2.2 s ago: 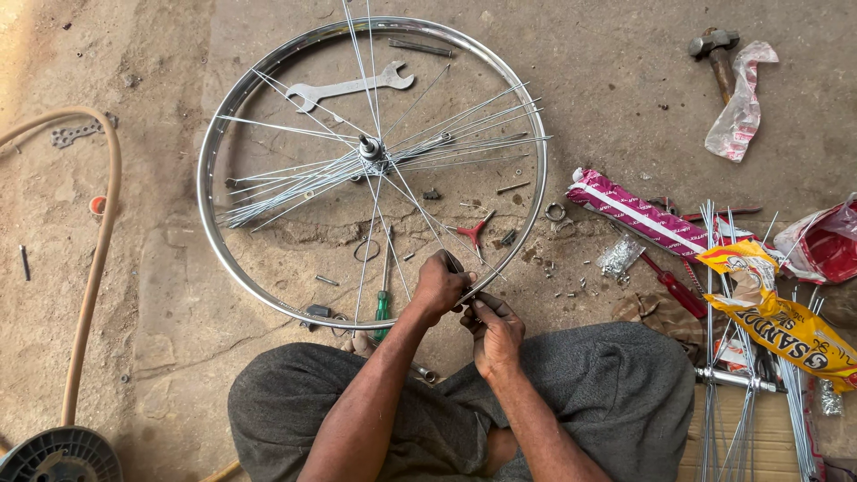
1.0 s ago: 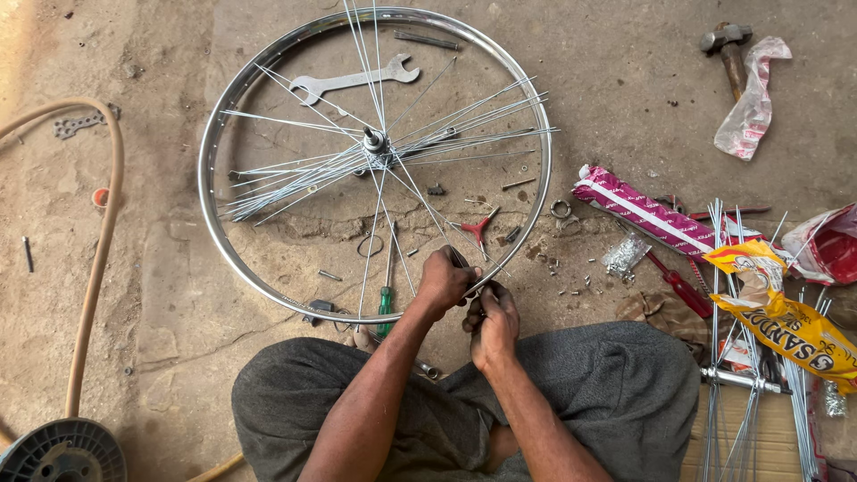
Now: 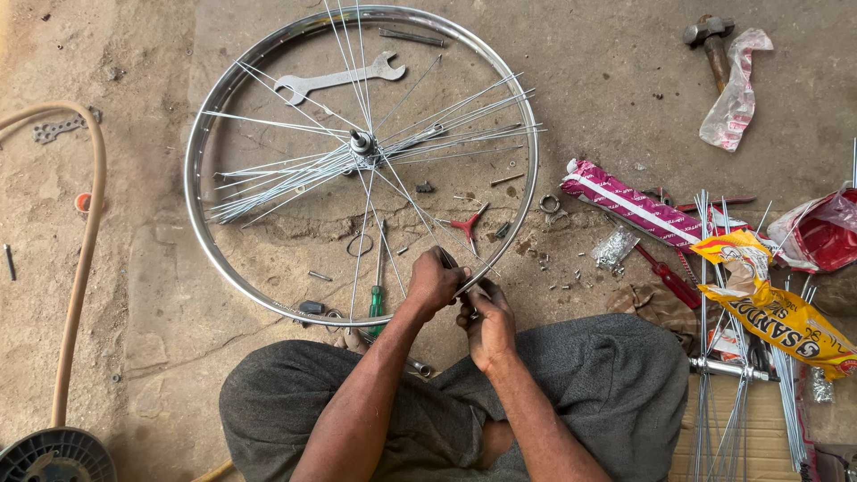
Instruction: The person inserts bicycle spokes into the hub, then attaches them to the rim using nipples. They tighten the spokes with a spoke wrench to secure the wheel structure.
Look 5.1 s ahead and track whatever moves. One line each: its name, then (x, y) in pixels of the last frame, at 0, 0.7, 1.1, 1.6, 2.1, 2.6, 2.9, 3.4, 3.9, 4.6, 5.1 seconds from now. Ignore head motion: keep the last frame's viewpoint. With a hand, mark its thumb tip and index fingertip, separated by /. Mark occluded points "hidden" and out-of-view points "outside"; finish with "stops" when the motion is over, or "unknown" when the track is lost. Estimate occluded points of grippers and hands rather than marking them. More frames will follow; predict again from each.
left hand: (467, 267)/(451, 268) (441, 267)/(434, 266) (416, 266)/(396, 267) (464, 279)/(452, 284) (468, 276)/(454, 279) (469, 282)/(450, 277) (473, 281)/(454, 275) (463, 275)/(451, 271) (462, 274)/(453, 282) (462, 273)/(452, 281) (460, 272)/(448, 276)
right hand: (479, 288)/(475, 277) (500, 287)/(501, 278) (518, 279)/(519, 271) (515, 281)/(511, 274) (504, 290)/(507, 274) (521, 283)/(520, 280) (517, 287)/(520, 276) (495, 297)/(493, 293) (469, 307)/(469, 300) (472, 288)/(464, 288) (475, 286)/(466, 284)

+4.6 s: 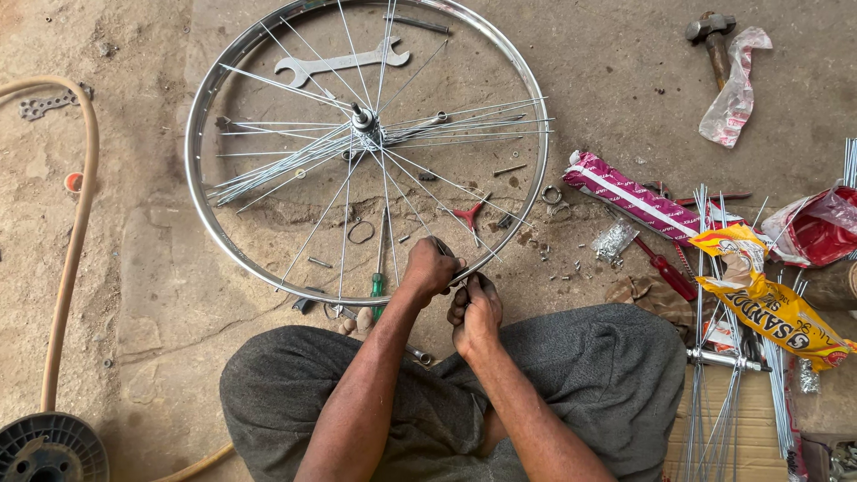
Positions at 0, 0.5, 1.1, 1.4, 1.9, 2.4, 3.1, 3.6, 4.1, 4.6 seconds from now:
silver bicycle wheel with hub and spokes: (368, 137) (368, 134) (367, 135) (365, 134) (368, 147) (374, 146) (366, 144) (368, 156) (373, 154) (371, 147)
left hand: (464, 262)/(454, 271) (462, 262)/(449, 265) (460, 262)/(447, 266) (459, 261)/(447, 267) (429, 274)/(429, 276) (397, 216)/(373, 213) (403, 208)/(394, 203) (430, 218)/(427, 208) (443, 273)/(439, 275) (457, 280)/(449, 283)
right hand: (473, 277)/(465, 277) (476, 276)/(467, 274) (479, 274)/(463, 278) (478, 273)/(468, 270) (521, 267)/(519, 263) (449, 212)/(444, 209) (409, 116)/(411, 125) (455, 289)/(453, 286) (498, 298)/(496, 290) (492, 283)/(492, 281)

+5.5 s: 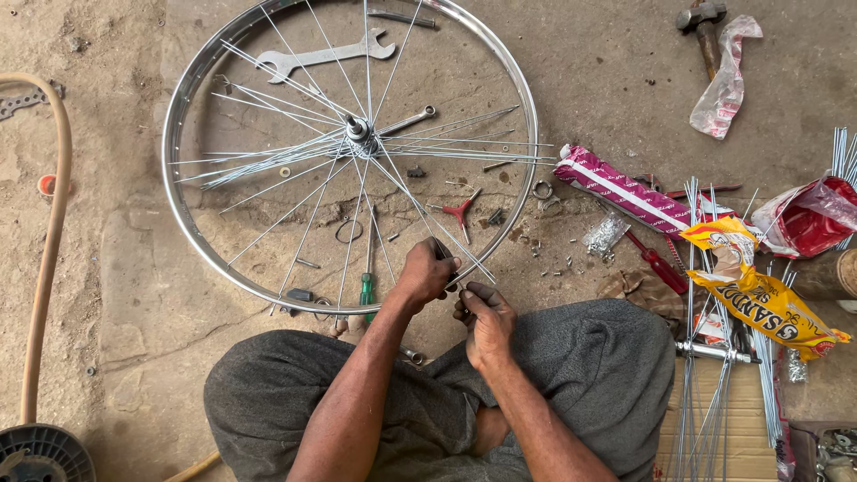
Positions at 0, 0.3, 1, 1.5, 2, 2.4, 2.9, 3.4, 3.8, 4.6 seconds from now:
left hand: (460, 258)/(449, 264) (460, 256)/(448, 261) (458, 256)/(447, 263) (459, 257)/(446, 263) (459, 258)/(447, 263) (459, 260)/(446, 260) (456, 261)/(443, 261) (429, 266)/(430, 258) (406, 265)/(395, 247) (461, 272)/(450, 276)
right hand: (467, 295)/(467, 285) (473, 276)/(461, 274) (481, 275)/(466, 275) (469, 278)/(466, 280) (471, 281)/(466, 277) (474, 279)/(467, 278) (469, 277)/(461, 281) (508, 280)/(509, 272) (516, 270)/(519, 264) (502, 271)/(503, 269)

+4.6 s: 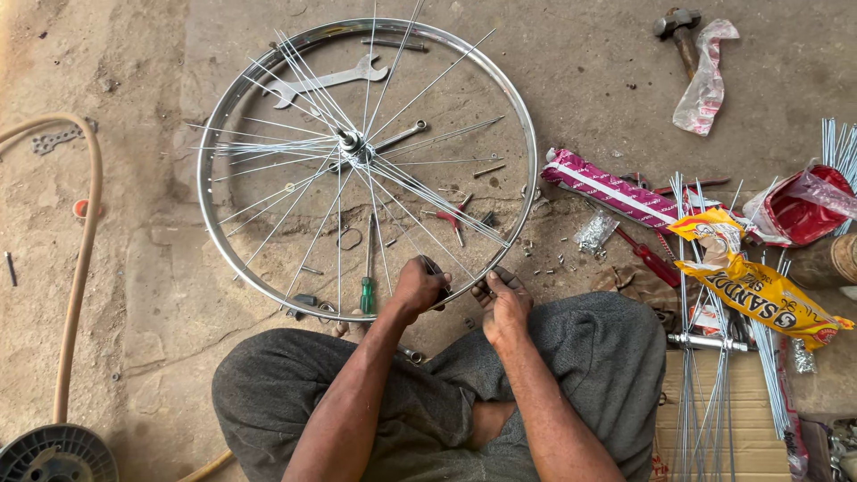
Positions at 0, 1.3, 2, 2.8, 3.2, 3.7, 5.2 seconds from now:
silver bicycle wheel with hub and spokes: (359, 155) (356, 154) (357, 152) (358, 156) (339, 162) (319, 156) (327, 155)
left hand: (452, 275)/(442, 280) (451, 272)/(440, 277) (453, 268)/(441, 276) (452, 270)/(443, 276) (402, 280)/(402, 279) (368, 214)/(359, 219) (380, 209)/(371, 203)
right hand: (493, 273)/(494, 272) (459, 294)/(457, 287) (473, 282)/(462, 283) (470, 282)/(457, 287) (508, 272)/(502, 269) (431, 191)/(432, 181) (340, 135)/(346, 150)

